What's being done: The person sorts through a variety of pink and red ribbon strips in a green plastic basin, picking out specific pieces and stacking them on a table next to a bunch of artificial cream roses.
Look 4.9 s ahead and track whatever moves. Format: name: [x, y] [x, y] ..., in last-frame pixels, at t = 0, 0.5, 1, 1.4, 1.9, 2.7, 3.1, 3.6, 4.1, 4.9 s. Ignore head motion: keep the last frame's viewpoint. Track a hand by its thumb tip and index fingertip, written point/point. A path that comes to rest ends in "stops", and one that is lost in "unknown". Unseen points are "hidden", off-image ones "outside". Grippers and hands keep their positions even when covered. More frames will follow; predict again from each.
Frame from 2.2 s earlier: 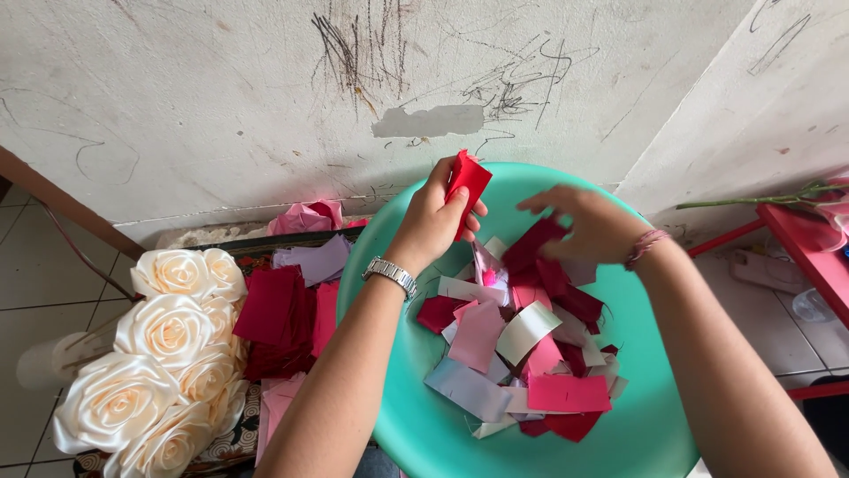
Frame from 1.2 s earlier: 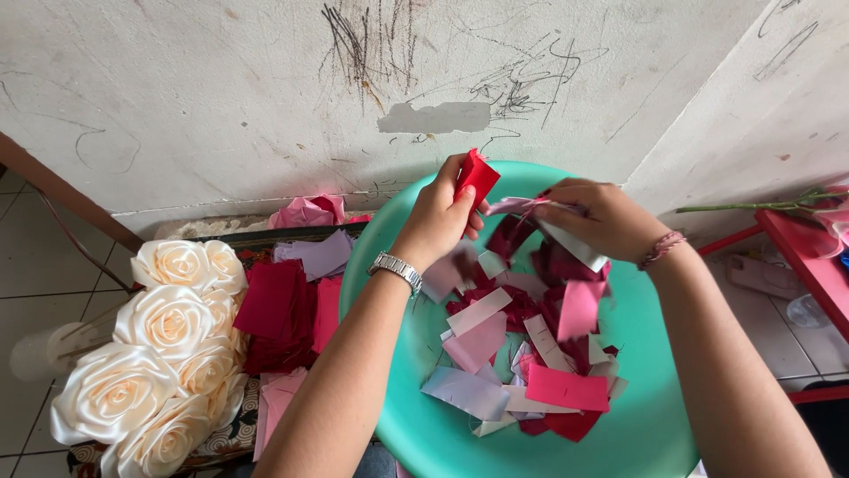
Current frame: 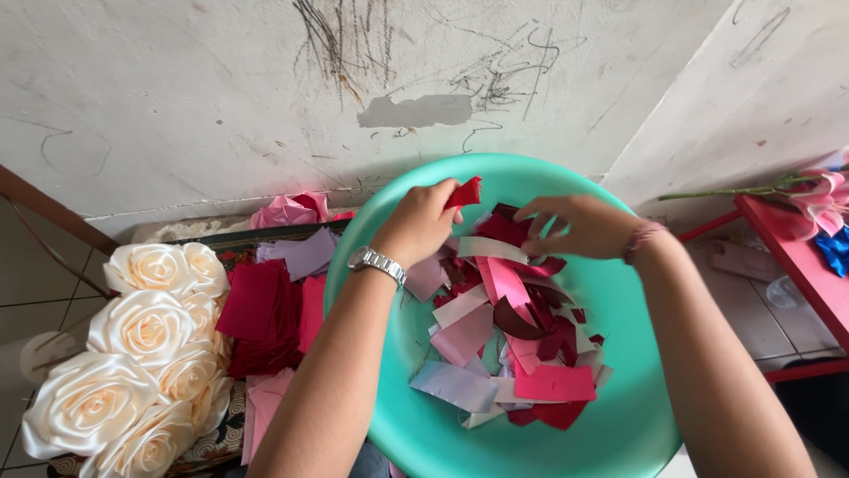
stack of red ribbon strips: [463, 194] [488, 201] [482, 203] [481, 204] [479, 197] [480, 193] [480, 181] [482, 180] [499, 195] [497, 174]
single red ribbon strip: [557, 413] [557, 413] [557, 413] [557, 413] [557, 413] [556, 300] [555, 249] [560, 255] [521, 232] [548, 212]
pile of mixed ribbon strips: [504, 321] [515, 321] [511, 321] [501, 304] [511, 298] [508, 291] [525, 306] stops
left hand: [449, 209]/[460, 207] [479, 206]/[489, 189] [464, 206]/[471, 213] [466, 207]/[474, 210] [468, 199]/[469, 213] [466, 202]/[474, 209] [475, 188]/[483, 186] [476, 187]/[488, 183] [520, 202]/[531, 195] [504, 177]/[510, 175]
right hand: [528, 253]/[519, 221] [531, 235]/[540, 219] [539, 390]/[527, 367] [524, 297]/[510, 277] [532, 267]/[507, 234] [539, 286]/[540, 263] [540, 245]/[537, 229] [563, 250]/[528, 180] [524, 215]/[518, 200] [553, 213]/[549, 180]

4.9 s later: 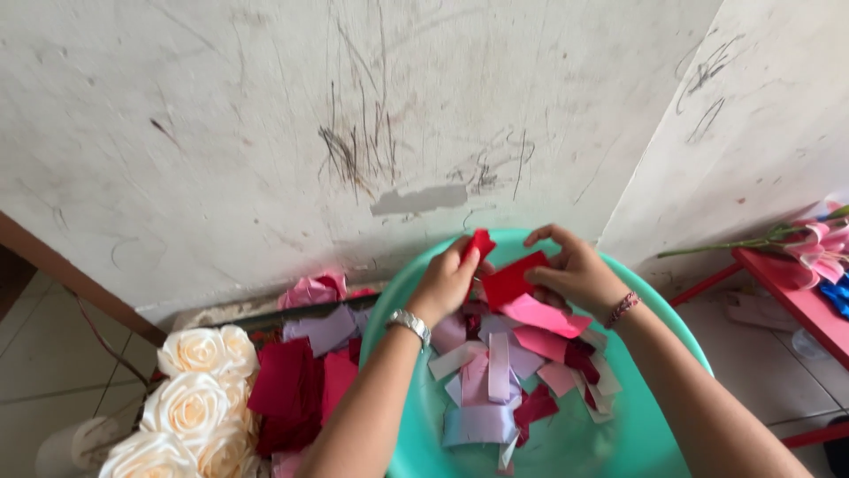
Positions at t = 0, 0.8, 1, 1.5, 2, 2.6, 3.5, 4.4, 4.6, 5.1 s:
stack of red ribbon strips: [479, 247] [484, 251] [489, 267] [487, 276] [483, 278] [470, 274] [477, 293] [477, 282] [479, 291] [480, 293]
single red ribbon strip: [513, 280] [493, 296] [500, 307] [490, 290] [497, 283] [482, 288] [475, 319] hidden hidden hidden
left hand: [484, 249]/[491, 246] [501, 250]/[504, 256] [520, 278]/[516, 270] [481, 290]/[502, 265] [476, 300]/[498, 267] [488, 259]/[494, 265] [498, 299]/[502, 268] [487, 269]/[496, 254] [489, 279]/[498, 266] [489, 286]/[498, 262]
right hand: [533, 278]/[526, 248] [501, 263]/[494, 243] [504, 277]/[504, 240] [500, 267]/[499, 261] [514, 296]/[497, 259] [509, 285]/[504, 288] [485, 286]/[476, 245] [462, 353]/[465, 225] [465, 341]/[468, 231] [471, 342]/[471, 233]

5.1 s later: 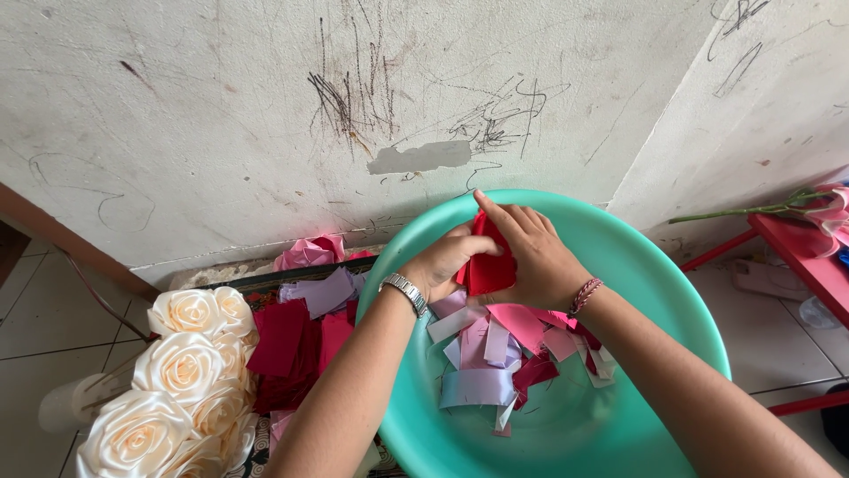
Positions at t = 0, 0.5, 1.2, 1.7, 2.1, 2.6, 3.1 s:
stack of red ribbon strips: [488, 259] [483, 264] [483, 255] [488, 268] [489, 258] [496, 252] [401, 393]
green plastic basin: [544, 356] [544, 356] [544, 356] [544, 356] [544, 356] [570, 359] [614, 335]
left hand: [497, 252]/[507, 227] [497, 249]/[486, 217] [505, 247]/[505, 219] [510, 254]/[488, 207] [431, 250]/[412, 202] [453, 398]/[432, 353] [556, 433]/[514, 388]
right hand: [478, 309]/[481, 195] [493, 271]/[490, 205] [478, 307]/[489, 188] [507, 250]/[500, 236] [513, 241]/[506, 227] [523, 230]/[519, 224] [388, 355]/[380, 363]

